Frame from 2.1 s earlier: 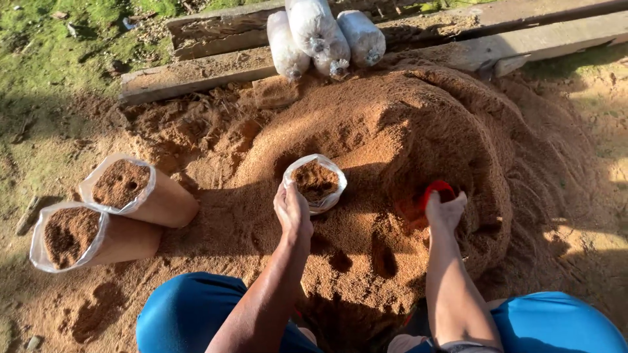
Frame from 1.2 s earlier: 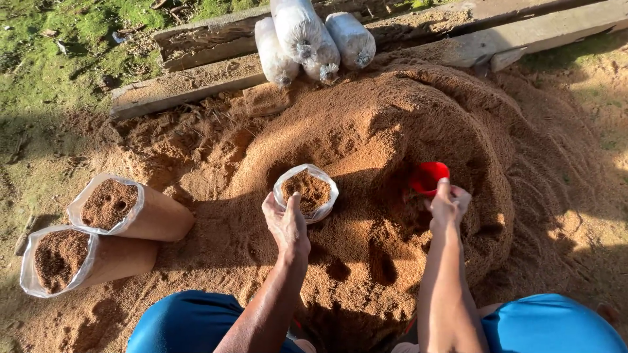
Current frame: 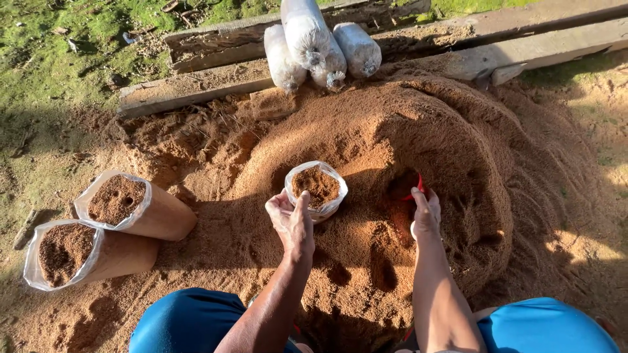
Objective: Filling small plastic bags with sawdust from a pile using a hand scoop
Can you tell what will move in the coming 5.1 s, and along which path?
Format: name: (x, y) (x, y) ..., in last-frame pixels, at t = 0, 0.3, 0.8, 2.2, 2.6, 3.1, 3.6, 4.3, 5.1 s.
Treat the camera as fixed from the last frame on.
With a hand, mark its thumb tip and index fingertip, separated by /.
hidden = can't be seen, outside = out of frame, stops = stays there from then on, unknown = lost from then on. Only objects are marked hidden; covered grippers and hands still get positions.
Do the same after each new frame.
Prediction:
red plastic funnel scoop: (416, 187) (419, 187) (375, 172) (443, 226) stops
left hand: (313, 187)/(292, 195) (308, 190)/(290, 196) (304, 187)/(299, 194) (295, 197)/(295, 198) (296, 194)/(295, 196) (294, 204)/(294, 193) (297, 189)/(301, 186) (293, 200)/(290, 202) (290, 188)/(300, 198)
right hand: (410, 185)/(424, 188) (415, 181)/(423, 186) (386, 170)/(396, 168) (347, 184)/(357, 179) (342, 184)/(351, 182) (344, 175)/(344, 177) (335, 214)/(314, 205) (317, 203)/(309, 197) (328, 168)/(334, 167)

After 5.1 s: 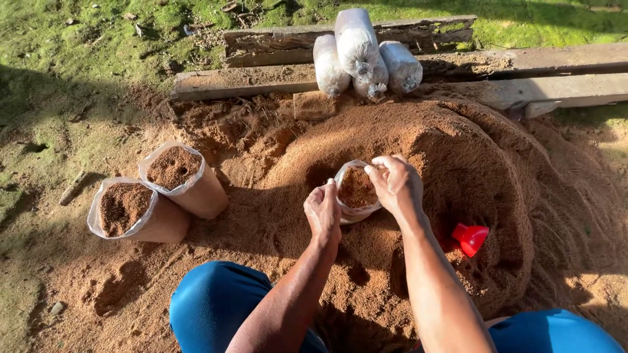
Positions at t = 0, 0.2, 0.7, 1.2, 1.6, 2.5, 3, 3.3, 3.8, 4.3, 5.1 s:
red plastic funnel scoop: (470, 238) (470, 238) (470, 238) (470, 238) (470, 238) (470, 238) (470, 238) (470, 238) (470, 237) (446, 215) (433, 215)
open clear plastic bag of sawdust: (357, 190) (357, 192) (358, 200) (353, 202) (355, 195) (358, 185) stops
left hand: (332, 180)/(339, 192) (334, 182)/(335, 186) (333, 184)/(337, 187) (337, 182)/(335, 188) (345, 202)/(337, 199) (329, 182)/(331, 172) (332, 179)/(332, 168) (328, 175)/(328, 163) (326, 178)/(322, 167) (326, 176)/(322, 166) (336, 176)/(318, 173)
right hand: (370, 167)/(375, 168) (373, 169)/(372, 174) (377, 167)/(373, 168) (349, 181)/(354, 178) (360, 163)/(360, 170) (364, 211)/(347, 198) (364, 206)/(349, 195) (350, 210)/(343, 195) (497, 233)/(497, 251) (456, 216)/(465, 216) (434, 208)/(450, 221)

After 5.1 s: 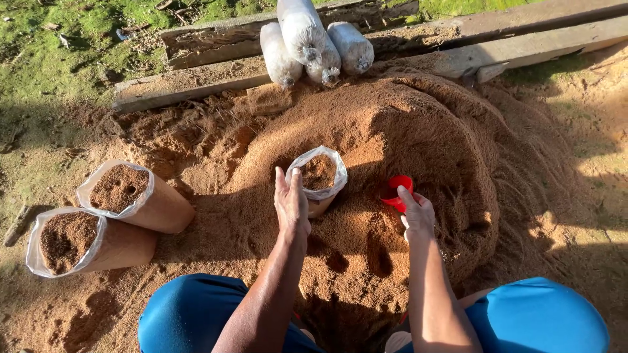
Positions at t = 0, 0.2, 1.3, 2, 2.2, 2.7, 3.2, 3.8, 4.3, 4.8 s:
red plastic funnel scoop: (398, 193) (409, 210) (391, 175) (378, 156) (401, 176) (434, 211) stops
open clear plastic bag of sawdust: (318, 178) (317, 178) (327, 172) (330, 173) (328, 173) (325, 176) (326, 175) (322, 176) (320, 177) (317, 182)
left hand: (296, 170)/(278, 169) (294, 169)/(276, 172) (300, 168)/(295, 153) (308, 170)/(298, 158) (311, 173)/(300, 160) (296, 173)/(299, 179) (299, 171)/(300, 180) (297, 173)/(299, 181) (297, 168)/(297, 176) (293, 172)/(298, 162)
right hand: (399, 186)/(417, 196) (403, 199)/(423, 213) (404, 175)/(402, 171) (364, 171)/(394, 147) (387, 176)/(417, 166) (345, 169)/(351, 169) (328, 198)/(316, 178) (328, 196)/(322, 192) (324, 193)/(326, 197) (332, 192)/(329, 199)

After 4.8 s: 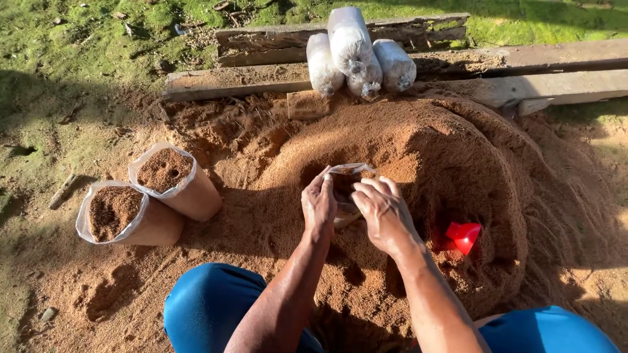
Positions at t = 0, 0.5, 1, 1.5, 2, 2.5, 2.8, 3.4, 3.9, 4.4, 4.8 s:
red plastic funnel scoop: (463, 235) (463, 235) (463, 235) (463, 235) (463, 235) (463, 235) (463, 235) (460, 230) (447, 217) (418, 216) (431, 209)
left hand: (329, 178)/(334, 169) (338, 180)/(333, 167) (341, 181)/(339, 167) (345, 183)/(331, 172) (344, 186)/(329, 170) (335, 178)/(320, 178) (332, 172)/(327, 178) stops
right hand: (363, 202)/(358, 209) (359, 204)/(353, 203) (371, 168)/(367, 167) (374, 170)/(370, 163) (365, 163)/(366, 159) (363, 213)/(358, 202) (367, 200)/(358, 205) (464, 221)/(470, 238) (430, 213)/(470, 218) (422, 213)/(431, 217) (434, 207)/(453, 209)

